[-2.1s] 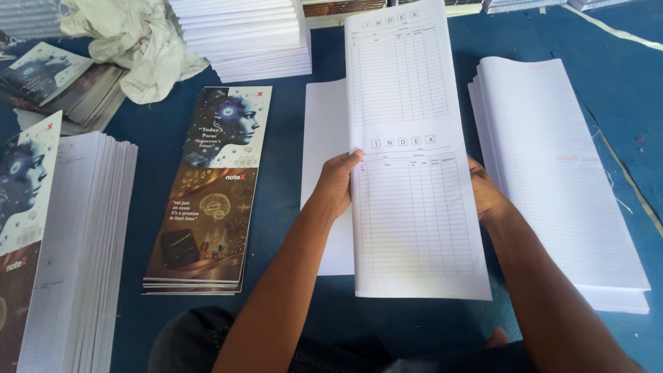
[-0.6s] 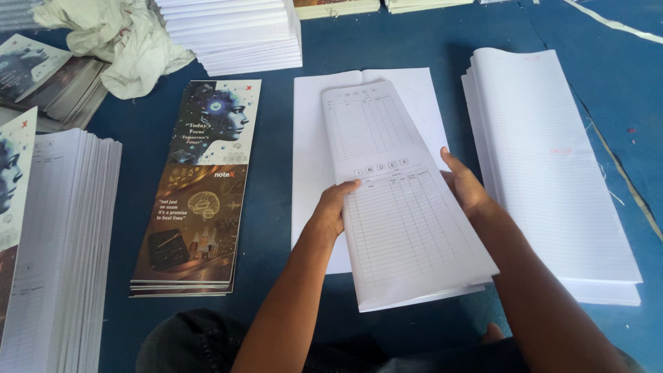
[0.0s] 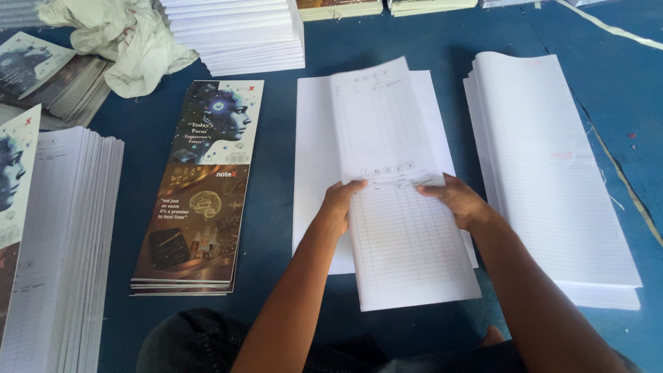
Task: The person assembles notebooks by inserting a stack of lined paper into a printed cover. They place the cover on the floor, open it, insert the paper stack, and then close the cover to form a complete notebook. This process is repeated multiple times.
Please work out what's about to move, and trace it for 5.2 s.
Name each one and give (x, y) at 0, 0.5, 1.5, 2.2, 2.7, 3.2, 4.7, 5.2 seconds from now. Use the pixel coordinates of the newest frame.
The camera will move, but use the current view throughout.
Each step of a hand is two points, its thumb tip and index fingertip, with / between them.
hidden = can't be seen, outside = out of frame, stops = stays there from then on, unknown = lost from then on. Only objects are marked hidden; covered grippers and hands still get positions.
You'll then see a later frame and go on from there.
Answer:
folded paper bundle with index page: (396, 181) (407, 176) (410, 181) stops
left hand: (365, 181)/(364, 181) (375, 209)/(373, 211) (378, 215)/(376, 219) (266, 196)/(262, 198) (259, 217)/(216, 200) (256, 218)/(218, 201) (245, 201)/(238, 205) (246, 201)/(241, 205)
right hand: (413, 189)/(420, 178) (424, 183)/(431, 179) (423, 199)/(428, 193) stops

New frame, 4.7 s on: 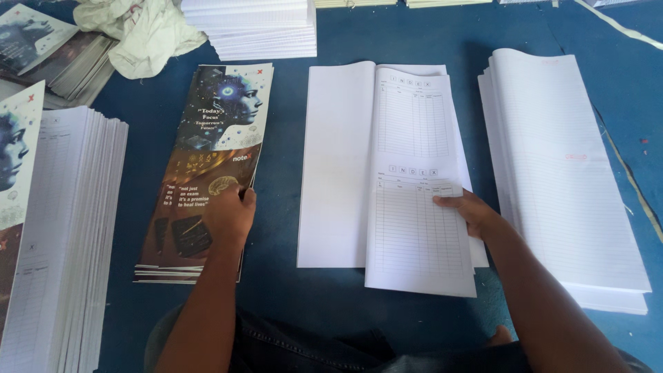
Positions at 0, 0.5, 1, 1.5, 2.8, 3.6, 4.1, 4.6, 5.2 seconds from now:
folded paper bundle with index page: (417, 178) (417, 178) (417, 179) (417, 180) (470, 162) (463, 153) (443, 167) (457, 166) (456, 158)
printed noteX notebook cover: (221, 153) (220, 152) (234, 149) (245, 142) (377, 156) (372, 155) (386, 163) (405, 168) (395, 155)
left hand: (251, 191)/(242, 195) (251, 190)/(246, 195) (259, 175)/(255, 184) (262, 162)/(257, 175) (404, 180)/(394, 190) (406, 190)/(402, 175) (420, 192)/(416, 178) (444, 202)/(428, 208) (346, 181)/(341, 162)
right hand: (430, 199)/(435, 191) (430, 199)/(434, 193) (430, 200)/(434, 191) (430, 201)/(434, 193) (489, 177)/(491, 159) (481, 168)/(487, 152) (444, 179)/(445, 167) (441, 184)/(439, 175) (438, 180)/(435, 168)

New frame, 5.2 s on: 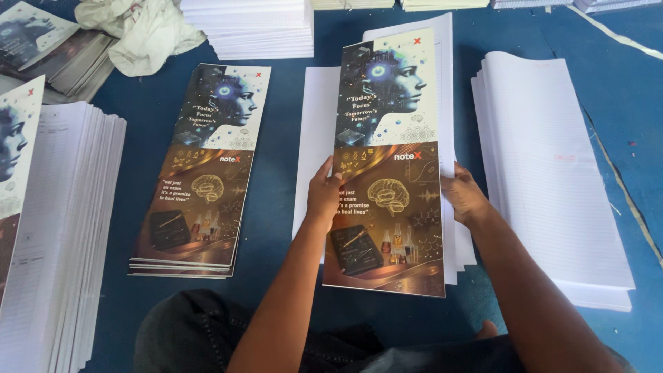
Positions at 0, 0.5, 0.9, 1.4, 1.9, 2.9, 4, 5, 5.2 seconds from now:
printed noteX notebook cover: (386, 150) (391, 147) (391, 144) (392, 143) (393, 142) (396, 142) (380, 164) stops
left hand: (339, 175)/(334, 157) (341, 172)/(337, 154) (341, 170)/(336, 152) (341, 169)/(338, 152) (344, 170)/(340, 151) (350, 168)/(340, 149) (341, 185)/(348, 183) (351, 195)/(347, 181) (348, 194)/(344, 174)
right hand: (428, 174)/(425, 163) (426, 178)/(422, 163) (425, 180)/(422, 165) (428, 181)/(423, 165) (422, 186)/(419, 177) (422, 191)/(420, 182) (415, 194)/(410, 184) (417, 194)/(413, 194) (407, 197)/(406, 195)

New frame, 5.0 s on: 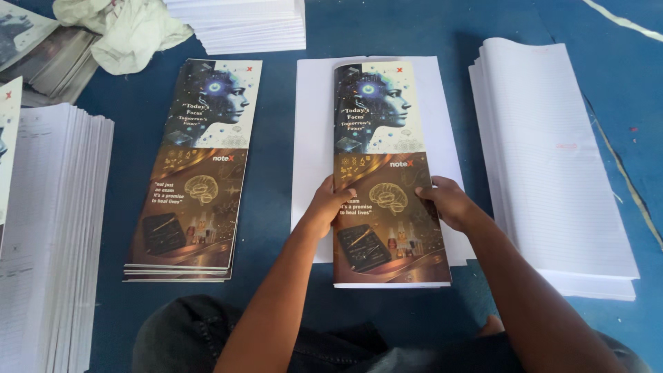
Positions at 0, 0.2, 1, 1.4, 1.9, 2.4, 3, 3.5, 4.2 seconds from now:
printed noteX notebook cover: (382, 161) (379, 162) (259, 134) (117, 152) outside outside outside outside outside
left hand: (352, 193)/(347, 178) (350, 191)/(344, 172) (215, 170)/(215, 145) (55, 200)/(60, 172) outside outside outside outside outside
right hand: (419, 189)/(414, 189) (409, 192)/(407, 190) (294, 173)/(295, 164) (156, 192)/(159, 180) outside/(0, 224) outside outside/(10, 289) outside outside/(55, 255)

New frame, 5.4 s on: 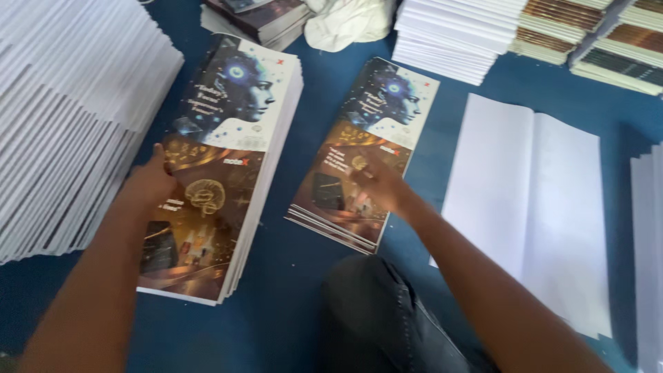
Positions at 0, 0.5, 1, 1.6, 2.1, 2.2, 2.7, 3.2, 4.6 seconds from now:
printed noteX notebook cover: (214, 153) (197, 144) stops
left hand: (179, 180)/(157, 141) (235, 126)/(230, 105) (336, 198)/(312, 177) (331, 214)/(303, 188) (367, 190)/(353, 178) (389, 185)/(378, 175) (464, 233)/(441, 224) (465, 243)/(455, 249) (489, 240)/(471, 243)
right hand: (348, 172)/(359, 147) (444, 205)/(457, 183) (503, 240)/(515, 221) (517, 262)/(530, 244) (528, 276)/(533, 256) (535, 287)/(539, 263) (534, 308)/(540, 278) (531, 306)/(543, 277) (532, 276)/(533, 278)

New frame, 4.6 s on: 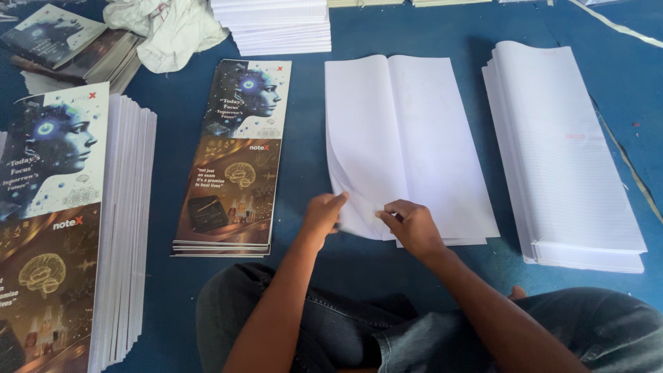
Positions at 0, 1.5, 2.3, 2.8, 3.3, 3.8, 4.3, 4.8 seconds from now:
folded bundle of lined paper: (561, 139) (561, 139) (561, 139) (551, 140) (549, 143) (563, 139) (519, 122) (467, 134)
left hand: (346, 196)/(341, 203) (352, 203)/(350, 201) (347, 206)/(348, 204) (346, 206)/(348, 203) (345, 206)/(346, 205) (344, 200)/(345, 196) (345, 197)/(348, 183) (381, 186)/(384, 158)
right hand: (378, 215)/(383, 215) (525, 197)/(543, 172) (535, 177)/(553, 183) (555, 179)/(601, 185) (564, 176)/(598, 177) (587, 156)/(606, 147) (547, 135)/(548, 122) (491, 149)/(494, 137)

